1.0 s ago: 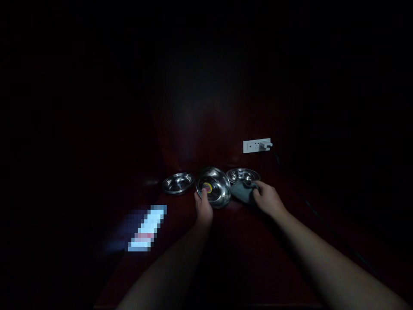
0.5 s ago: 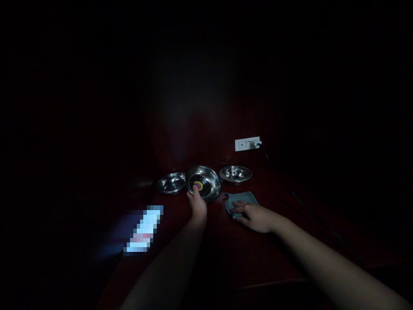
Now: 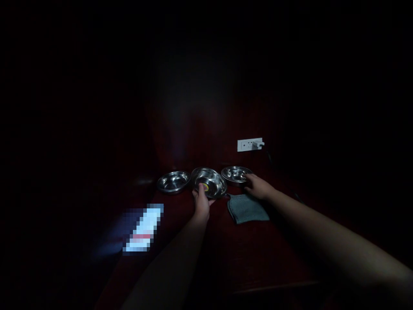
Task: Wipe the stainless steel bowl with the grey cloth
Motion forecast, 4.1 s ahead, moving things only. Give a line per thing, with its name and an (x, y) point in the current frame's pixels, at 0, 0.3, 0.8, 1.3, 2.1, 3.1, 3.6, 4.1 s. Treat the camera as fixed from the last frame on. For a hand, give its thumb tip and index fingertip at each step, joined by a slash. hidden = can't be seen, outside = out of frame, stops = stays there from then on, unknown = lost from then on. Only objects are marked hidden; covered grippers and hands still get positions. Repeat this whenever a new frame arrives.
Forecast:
steel bowl with yellow sticker: (208, 183) (209, 183) (210, 183) (211, 183) (219, 180) hidden hidden hidden
stainless steel bowl: (236, 176) (237, 175) (236, 174) (238, 174) (237, 162) (231, 176) stops
left hand: (200, 183)/(199, 184) (200, 183)/(199, 184) (200, 182)/(199, 183) (201, 182)/(198, 182) (209, 175)/(206, 177) unknown
right hand: (246, 188)/(242, 175) (243, 186)/(239, 179) (241, 183)/(239, 180) (244, 180)/(242, 181) (245, 170)/(243, 170) (237, 183)/(236, 184) (239, 184)/(236, 182) (243, 187)/(237, 183)

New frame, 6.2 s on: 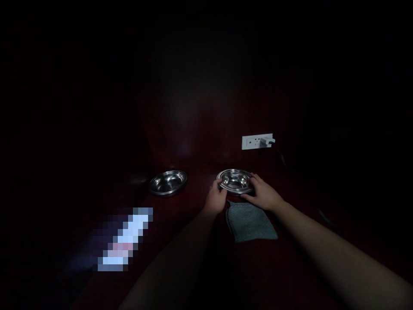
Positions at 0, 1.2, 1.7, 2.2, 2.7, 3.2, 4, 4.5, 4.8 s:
stainless steel bowl: (236, 181) (234, 178) (234, 179) (234, 179) (238, 178) (241, 176) (258, 179) stops
grey cloth: (250, 222) (250, 222) (250, 222) (250, 222) (250, 222) (250, 222) (243, 218) stops
left hand: (226, 189)/(222, 180) (235, 192)/(221, 179) (235, 192)/(222, 180) (234, 191)/(222, 179) (230, 189)/(223, 178) (226, 190)/(221, 179) (177, 194)/(175, 193) (177, 192)/(173, 191) (174, 182)/(174, 180)
right hand: (242, 196)/(245, 180) (241, 195)/(244, 177) (241, 195)/(244, 177) (241, 195)/(244, 176) (242, 194)/(246, 176) (246, 190)/(250, 175) (250, 241)/(237, 218) (248, 235)/(237, 220) (250, 237)/(236, 219)

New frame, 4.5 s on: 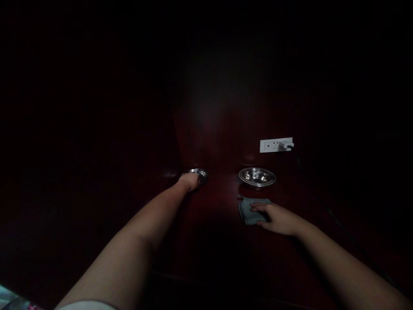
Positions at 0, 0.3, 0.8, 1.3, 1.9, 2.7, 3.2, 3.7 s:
grey cloth: (254, 210) (254, 210) (264, 196) (281, 183) (257, 188) (265, 189) (274, 186) (259, 186)
stainless steel bowl: (196, 176) (199, 175) (234, 182) (249, 198) (248, 202) (245, 199) (251, 196) (241, 193)
left hand: (201, 184)/(198, 184) (199, 177)/(199, 175) (214, 175)/(216, 182) (228, 185)/(233, 186) (227, 190)/(233, 189) (225, 184)/(231, 185) (253, 213)/(255, 198) (262, 222)/(262, 202)
right hand: (258, 224)/(250, 212) (260, 225)/(249, 211) (269, 194)/(266, 194) (289, 178)/(287, 178) (267, 189)/(263, 183) (267, 186)/(260, 186) (275, 182)/(266, 185) (266, 192)/(261, 180)

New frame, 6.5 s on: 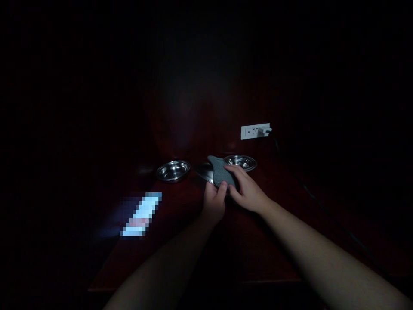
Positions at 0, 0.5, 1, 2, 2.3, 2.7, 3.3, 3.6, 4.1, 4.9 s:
grey cloth: (221, 171) (225, 174) (229, 174) (232, 171) (236, 169) (233, 170) (224, 176) (226, 178) (225, 179) (223, 181)
stainless steel bowl: (209, 173) (214, 175) (218, 174) (221, 171) (223, 171) (225, 167) (217, 177) (217, 178) (217, 180) (214, 181)
left hand: (225, 181)/(220, 172) (235, 192)/(227, 174) (236, 197)/(231, 175) (233, 187)/(234, 173) (247, 201)/(245, 175) (240, 188)/(240, 173) (210, 176)/(219, 170) (214, 174)/(225, 171) (215, 179)/(221, 174) (203, 178)/(215, 173)
right hand: (230, 187)/(224, 167) (230, 185)/(228, 170) (226, 186)/(227, 169) (231, 182)/(231, 167) (237, 176)/(236, 165) (236, 176)/(234, 160) (224, 188)/(224, 165) (227, 186)/(224, 164) (226, 191)/(222, 168) (238, 192)/(220, 175)

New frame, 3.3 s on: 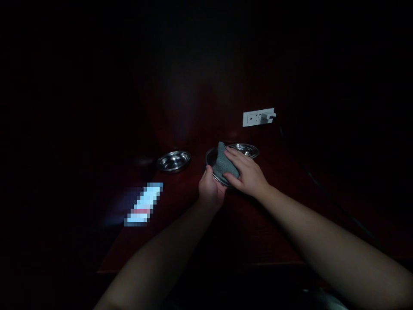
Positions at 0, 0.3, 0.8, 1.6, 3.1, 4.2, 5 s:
grey cloth: (225, 164) (226, 166) (225, 167) (224, 169) (233, 163) (239, 168) (238, 172)
stainless steel bowl: (217, 165) (217, 166) (217, 169) (215, 169) (218, 169) (229, 177) (230, 185)
left hand: (210, 165)/(219, 158) (214, 162)/(225, 159) (215, 168)/(222, 162) (203, 167)/(216, 162) (200, 168)/(216, 160) (208, 165)/(222, 166) (210, 169)/(216, 173)
right hand: (224, 176)/(224, 152) (227, 174)/(224, 152) (227, 179)/(222, 156) (239, 180)/(220, 163) (238, 161)/(239, 152) (240, 160)/(237, 160) (237, 164)/(234, 165)

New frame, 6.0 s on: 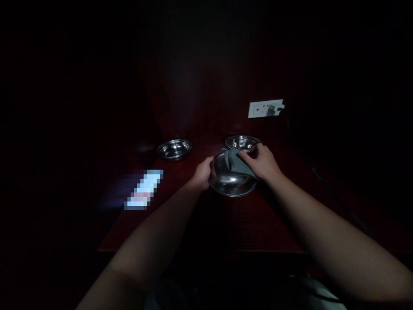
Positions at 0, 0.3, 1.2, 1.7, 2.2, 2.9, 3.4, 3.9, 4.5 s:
grey cloth: (238, 162) (234, 158) (234, 161) (234, 161) (237, 154) (234, 164) (237, 156) (235, 160) (235, 162)
left hand: (214, 159)/(218, 162) (210, 157)/(214, 159) (213, 158)/(218, 161) (212, 157)/(216, 160) (215, 157)/(219, 159) (218, 159)/(222, 164) (213, 155)/(216, 154) (218, 157)/(218, 156) (219, 159)/(220, 160)
right hand: (239, 154)/(249, 152) (236, 157)/(240, 155) (234, 161)/(231, 157) (234, 159)/(233, 155) (237, 154)/(235, 153) (234, 164)/(230, 160) (237, 155)/(238, 151) (235, 158)/(233, 153) (235, 161)/(231, 157)

